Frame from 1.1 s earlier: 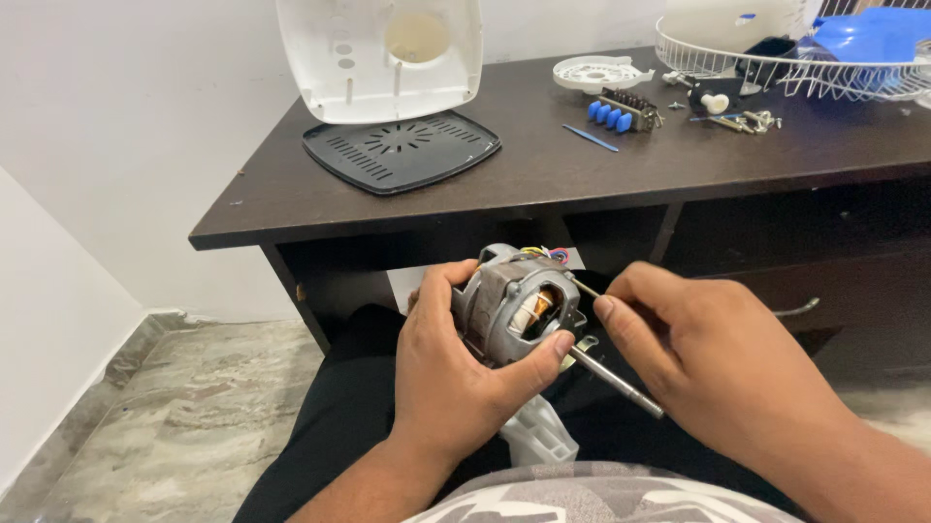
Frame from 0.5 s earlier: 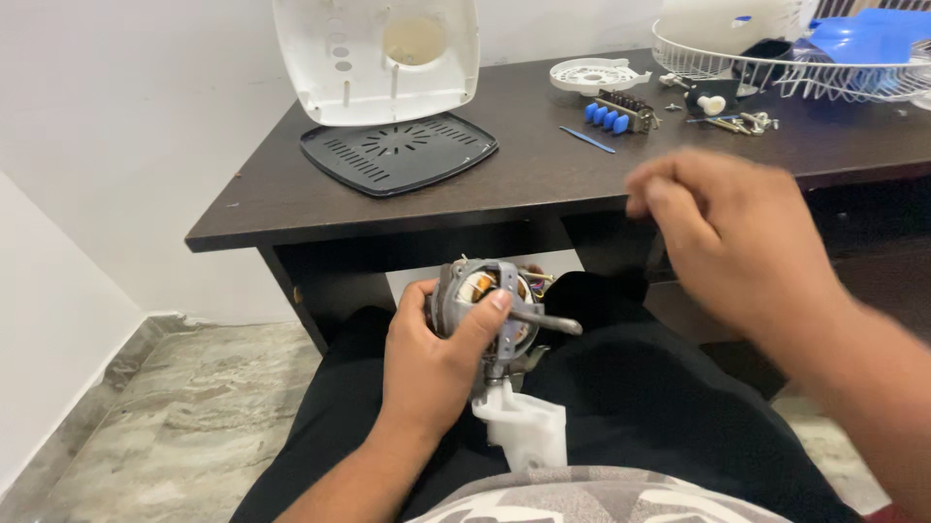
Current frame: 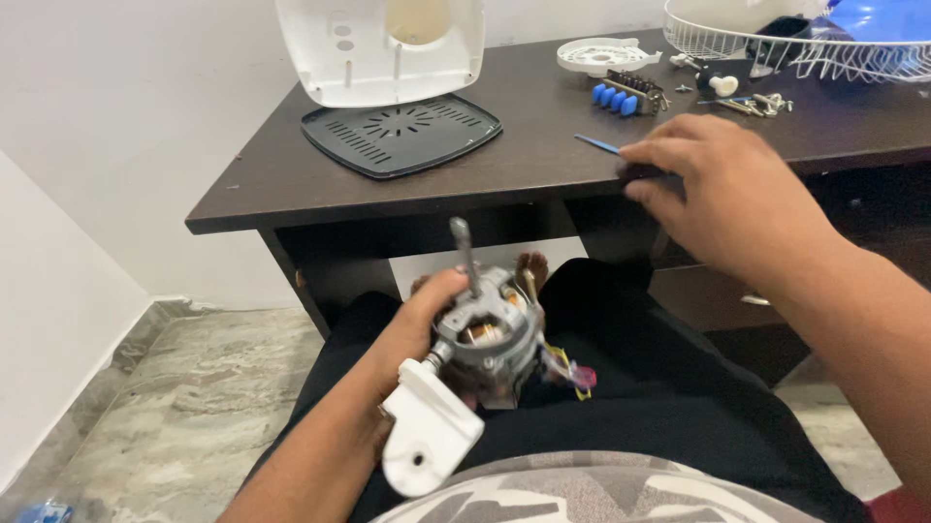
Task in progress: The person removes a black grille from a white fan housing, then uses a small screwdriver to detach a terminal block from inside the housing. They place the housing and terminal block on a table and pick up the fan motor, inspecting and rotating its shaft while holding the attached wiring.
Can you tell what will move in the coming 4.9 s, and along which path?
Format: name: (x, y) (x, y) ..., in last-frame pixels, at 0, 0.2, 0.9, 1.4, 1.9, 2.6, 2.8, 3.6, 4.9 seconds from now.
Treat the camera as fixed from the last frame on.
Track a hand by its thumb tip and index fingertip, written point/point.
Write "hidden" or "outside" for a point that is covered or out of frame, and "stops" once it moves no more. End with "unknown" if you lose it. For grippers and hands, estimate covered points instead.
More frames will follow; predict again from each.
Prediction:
metal fan motor with white plastic bracket: (487, 346) (512, 380) (531, 378) (534, 398) (531, 399) (537, 402) (538, 402) stops
small blue screwdriver: (601, 145) (626, 165) (655, 248) (649, 290) (635, 300) (636, 320) (640, 321) (632, 326) (653, 348)
left hand: (461, 273)/(503, 308) (508, 303)/(517, 367) (522, 306)/(529, 368) (533, 311)/(525, 401) (535, 309)/(528, 400) (540, 318)/(528, 397) (539, 318)/(526, 400) (546, 322)/(527, 407) (552, 328)/(541, 403)
right hand: (635, 194)/(639, 158) (653, 186)/(652, 158) (648, 282)/(664, 180) (650, 291)/(663, 236) (642, 304)/(650, 251) (663, 290)/(648, 269) (668, 286)/(652, 269) (633, 312)/(632, 271) (669, 327)/(706, 333)

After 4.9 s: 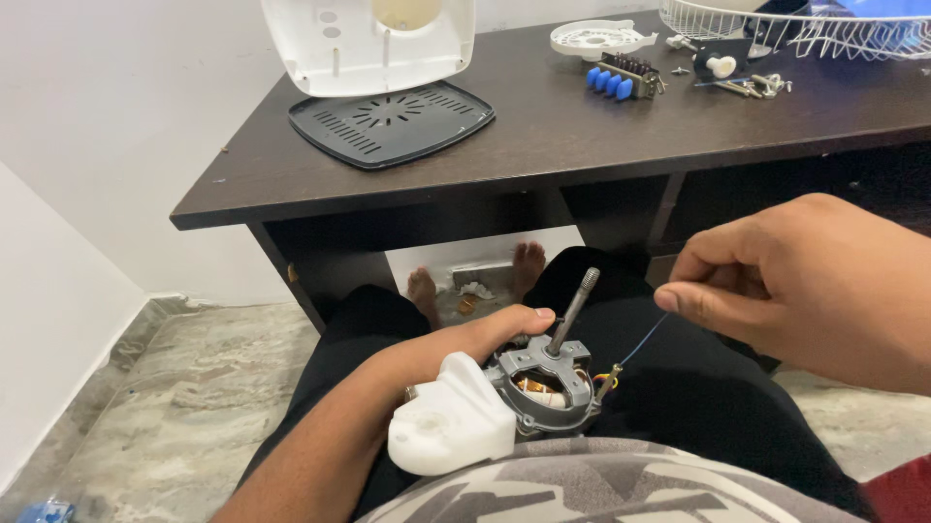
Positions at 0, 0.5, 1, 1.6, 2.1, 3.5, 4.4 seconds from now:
metal fan motor with white plastic bracket: (541, 389) (541, 389) (544, 392) (547, 393) (550, 395) (546, 389) (519, 371)
small blue screwdriver: (650, 331) (661, 351) (652, 347) (664, 347) (663, 367) (693, 319) (565, 299)
left hand: (548, 314)/(538, 390) (548, 312)/(553, 368) (547, 325)/(541, 388) (547, 322)/(537, 380) (549, 324)/(563, 332) (547, 312)/(567, 352) (510, 294)/(533, 328)
right hand: (667, 310)/(705, 316) (674, 340)/(708, 364) (690, 357)/(658, 352) (672, 358)/(710, 374) (670, 384)/(659, 374) (723, 328)/(697, 337) (569, 309)/(570, 320)

